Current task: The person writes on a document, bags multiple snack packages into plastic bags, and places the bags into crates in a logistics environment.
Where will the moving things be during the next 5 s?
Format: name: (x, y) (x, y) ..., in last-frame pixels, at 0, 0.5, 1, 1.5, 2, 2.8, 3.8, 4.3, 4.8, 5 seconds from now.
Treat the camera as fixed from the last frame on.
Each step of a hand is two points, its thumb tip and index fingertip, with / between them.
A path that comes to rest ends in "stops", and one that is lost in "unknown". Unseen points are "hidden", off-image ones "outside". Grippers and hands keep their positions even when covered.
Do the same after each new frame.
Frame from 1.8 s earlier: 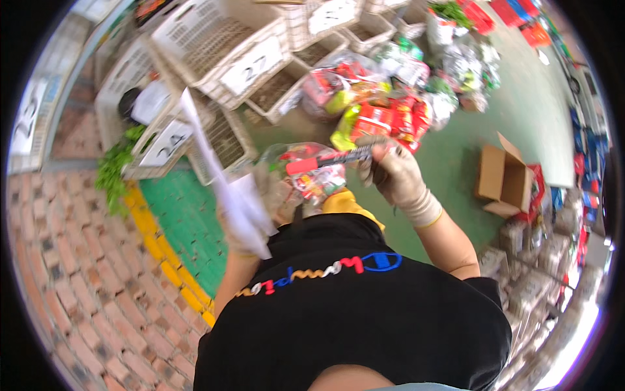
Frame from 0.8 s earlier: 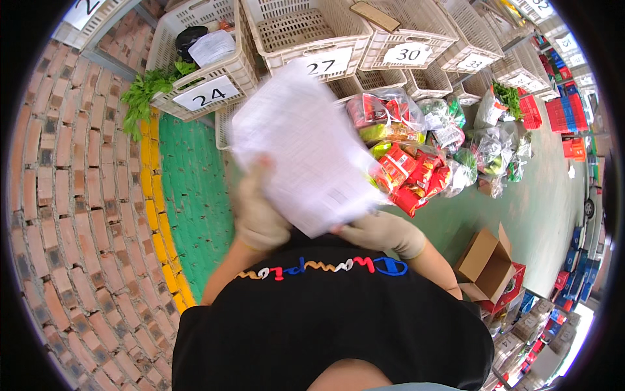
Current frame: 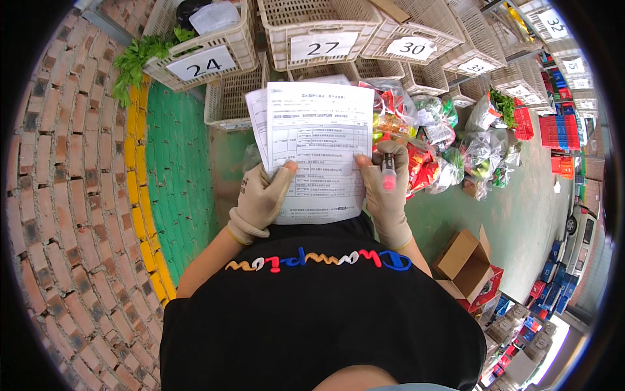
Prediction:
red marker pen: (388, 171) (351, 200) (349, 212) (355, 209) (369, 207) (427, 206) (326, 169) (281, 152) (319, 172) (330, 215)
printed order sheet with red number on front: (318, 152) (305, 199) (306, 200) (303, 200) (303, 200) (300, 181) (307, 178) (267, 162) stops
printed order sheet with red number on back: (257, 122) (266, 144) (274, 162) (273, 157) (273, 153) (261, 131) (220, 196) (234, 212) (290, 216) (292, 221)
left hand: (290, 163)/(297, 164) (293, 208)/(293, 205) (294, 208)/(298, 199) (292, 204)/(296, 197) (292, 205)/(294, 197) (291, 193)/(294, 181) (207, 204)/(212, 209) (223, 223)/(227, 227) (294, 236)/(295, 229) (268, 228)/(273, 221)
right hand: (357, 160)/(378, 148) (339, 196)/(333, 200) (328, 213)/(331, 217) (335, 211)/(337, 213) (354, 204)/(352, 210) (414, 190)/(413, 180) (323, 171)/(329, 165) (279, 153)/(284, 145) (322, 160)/(306, 166) (325, 209)/(317, 212)

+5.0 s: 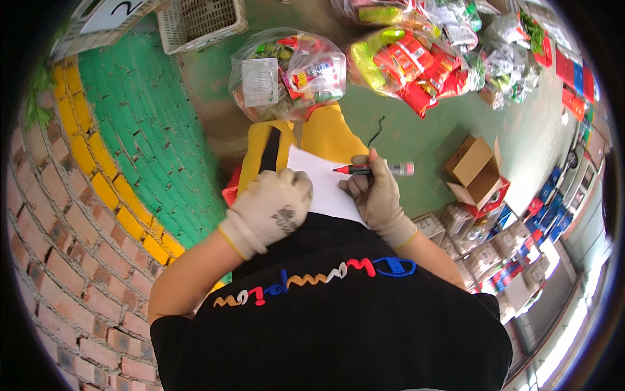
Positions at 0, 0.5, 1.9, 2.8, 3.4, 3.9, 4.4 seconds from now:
red marker pen: (373, 169) (364, 171) (401, 167) (375, 164) (382, 164) (464, 216) (407, 210)
printed order sheet with red number on back: (325, 186) (339, 185) (358, 189) (356, 182) (357, 183) (327, 38) (325, 18)
left hand: (293, 202)/(298, 190) (294, 212)/(306, 193) (305, 208)/(321, 191) (318, 209)/(326, 190) (324, 204)/(324, 192) (288, 101)/(289, 106) (299, 88)/(302, 114)
right hand: (365, 160)/(354, 164) (348, 172)/(349, 174) (388, 163)/(386, 167) (360, 169)/(361, 164) (363, 170)/(367, 171) (484, 255)/(465, 213) (418, 234)/(438, 220)

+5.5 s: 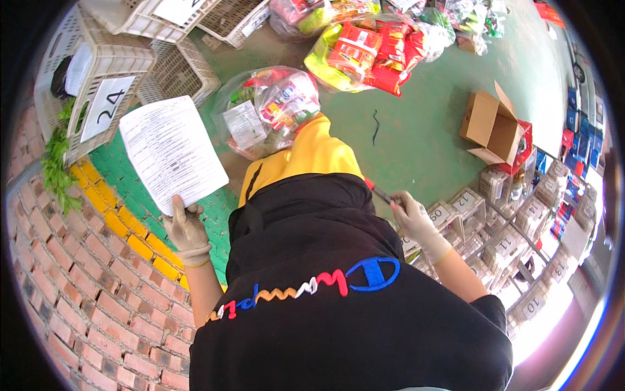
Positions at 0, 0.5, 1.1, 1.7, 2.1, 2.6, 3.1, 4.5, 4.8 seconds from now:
printed order sheet with red number on back: (173, 153) (209, 129) (383, 86) (333, 52) (334, 69) (346, 82) hidden hidden hidden
clear plastic bag of drinks and groceries: (268, 109) (268, 109) (268, 109) (268, 109) (268, 109) (268, 109) (268, 109) (235, 81) (249, 97)
clear plastic bag of red and lime snack packs: (366, 56) (366, 56) (366, 56) (362, 42) (353, 48) (354, 49) (361, 45) (354, 51) (354, 51)
red chip packet: hidden hidden (392, 36) (392, 36) (392, 36) (392, 36) (392, 36) (298, 92) (266, 106)
red chip packet: hidden hidden (388, 68) (388, 68) (388, 68) (388, 68) (388, 68) (316, 117) (269, 129)
left hand: (174, 194)/(176, 190) (196, 172)/(200, 170) (346, 108)/(343, 116) (335, 65)/(338, 66) (349, 70)/(350, 68) (359, 68)/(359, 69) (343, 74)/(345, 73) (273, 100)/(269, 93) (319, 69)/(314, 77)
right hand: (393, 205)/(394, 197) (356, 184)/(358, 167) (392, 114)/(392, 113) (342, 79)/(347, 83) (348, 84)/(348, 84) (347, 92)/(345, 90) (368, 87)/(364, 87) (346, 113)/(347, 111) (286, 123)/(289, 121)

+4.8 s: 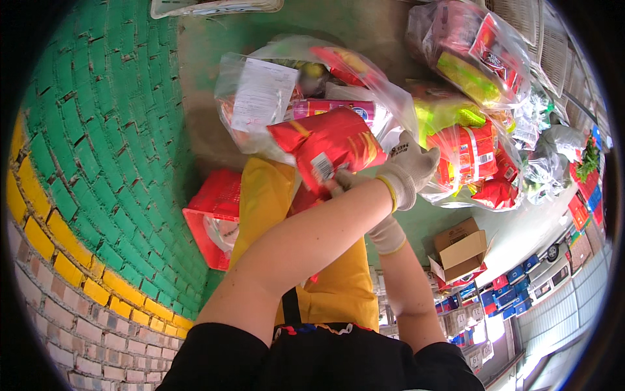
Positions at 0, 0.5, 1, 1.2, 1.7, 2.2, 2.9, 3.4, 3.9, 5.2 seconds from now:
printed order sheet with red number on front: (264, 96) (264, 96) (256, 86) (259, 123) (237, 141) (235, 122) (247, 123) stops
clear plastic bag of drinks and groceries: (314, 103) (311, 103) (315, 101) (322, 111) (296, 106) (289, 103) (295, 103) (284, 105) (301, 102) (314, 99)
red chip packet: (327, 145) (333, 84) (330, 84) (313, 75) stops
red chip packet: (306, 200) (325, 159) (339, 140) (331, 131) (273, 99) (286, 104) (286, 143) stops
left hand: (430, 158)/(409, 148) (449, 147)/(417, 142) (283, 80)/(284, 61) (252, 99)/(269, 85) (215, 141)/(223, 128) (231, 152)/(228, 140) (213, 139)/(224, 147) (193, 136)/(205, 127) (221, 164)/(230, 165) (310, 148)/(303, 146)
right hand: (328, 186)/(333, 184) (346, 102)/(356, 111) (356, 92)/(362, 100) (367, 100)/(374, 112) (287, 138)/(291, 132) (293, 140)/(293, 136) (317, 112)/(327, 105) (372, 103)/(384, 84) (381, 138)/(429, 128) (318, 136)/(307, 133)

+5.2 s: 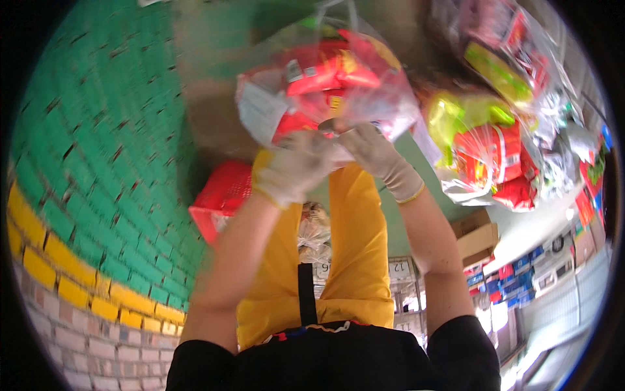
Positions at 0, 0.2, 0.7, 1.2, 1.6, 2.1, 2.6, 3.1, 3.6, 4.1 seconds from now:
clear plastic bag of red and lime snack packs: (478, 149) (478, 149) (478, 149) (497, 161) (496, 160) (501, 158) (512, 164) (499, 158) (491, 151) (477, 148)
left hand: (327, 148)/(317, 144) (258, 93)/(259, 104) (425, 187)/(414, 164) (480, 185)/(481, 173) (499, 183)/(517, 183) (458, 177)/(463, 165) (487, 172)/(481, 171) (509, 192)/(503, 178) (483, 182)/(479, 177) (479, 183)/(471, 181)
right hand: (337, 135)/(322, 129) (344, 136)/(345, 124) (478, 220)/(486, 217) (519, 193)/(515, 191) (533, 192)/(528, 191) (533, 195)/(529, 194) (540, 194)/(536, 194) (492, 173)/(492, 157) (516, 165)/(504, 152) (487, 192)/(484, 188)

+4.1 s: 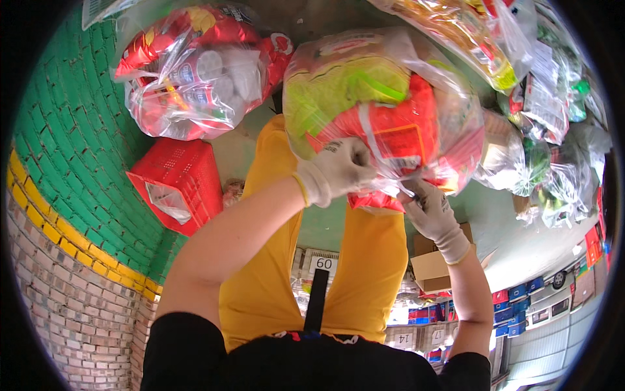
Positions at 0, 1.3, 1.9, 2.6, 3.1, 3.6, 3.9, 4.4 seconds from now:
printed order sheet with red number on back: hidden (302, 131) (302, 131) (302, 131) (317, 147) (356, 236) (404, 234) (337, 116)
clear plastic bag of red and lime snack packs: (383, 112) (374, 97) (377, 91) (341, 129) (302, 154) (303, 152) (301, 151) (293, 156)
left hand: (373, 173)/(364, 168) (456, 188)/(455, 167) (491, 110)/(432, 103) (338, 167)/(323, 153) (324, 212)/(298, 191) (368, 270)/(372, 247) (309, 178)/(277, 163) (292, 178)/(282, 164)
right hand: (404, 194)/(403, 187) (486, 135)/(449, 141) (466, 104)/(440, 111) (401, 198)/(399, 192) (349, 156)/(354, 132) (408, 272)/(404, 248) (403, 186)/(412, 159) (311, 100)/(318, 87)

